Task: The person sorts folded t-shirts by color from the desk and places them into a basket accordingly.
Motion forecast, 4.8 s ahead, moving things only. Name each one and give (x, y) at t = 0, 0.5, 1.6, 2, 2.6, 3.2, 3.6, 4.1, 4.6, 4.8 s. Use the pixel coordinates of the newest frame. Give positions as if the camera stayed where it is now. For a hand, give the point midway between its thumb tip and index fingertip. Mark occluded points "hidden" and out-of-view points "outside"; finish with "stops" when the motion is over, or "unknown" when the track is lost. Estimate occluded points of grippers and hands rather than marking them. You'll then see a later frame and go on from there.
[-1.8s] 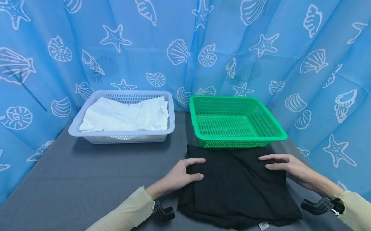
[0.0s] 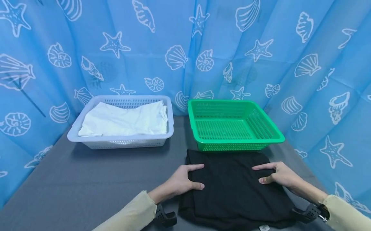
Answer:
folded black t-shirt with white tag: (238, 187) (238, 187) (240, 183) (240, 179) (242, 169) (240, 129) (236, 106) (235, 124) (230, 127) (230, 127)
left hand: (209, 176) (209, 175) (212, 168) (211, 164) (211, 157) (209, 120) (211, 98) (210, 109) (195, 127) (193, 136)
right hand: (260, 175) (262, 174) (268, 166) (271, 160) (279, 150) (278, 111) (269, 91) (262, 107) (269, 123) (273, 134)

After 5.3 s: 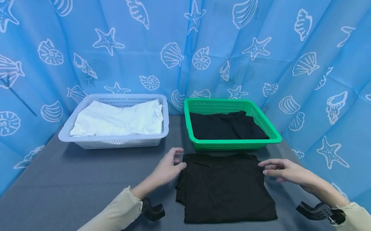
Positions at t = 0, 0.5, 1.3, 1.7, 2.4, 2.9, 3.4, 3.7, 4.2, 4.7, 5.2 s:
folded black t-shirt: (226, 188) (226, 188) (220, 184) (219, 184) (219, 184) (219, 184) (217, 182) (215, 179) (219, 175) (223, 162) (221, 152)
left hand: (188, 156) (191, 164) (198, 167) (193, 172) (193, 172) (193, 172) (191, 168) (190, 160) (191, 154) (188, 147) (188, 139)
right hand: (266, 167) (258, 167) (244, 173) (240, 175) (241, 176) (240, 175) (239, 175) (239, 171) (248, 165) (256, 154) (254, 143)

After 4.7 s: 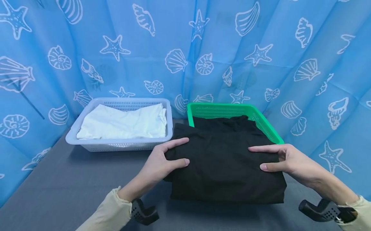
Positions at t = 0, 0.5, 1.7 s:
folded black t-shirt: (227, 165) (225, 155) (231, 120)
left hand: (193, 150) (192, 142) (206, 112)
right hand: (259, 157) (257, 147) (256, 110)

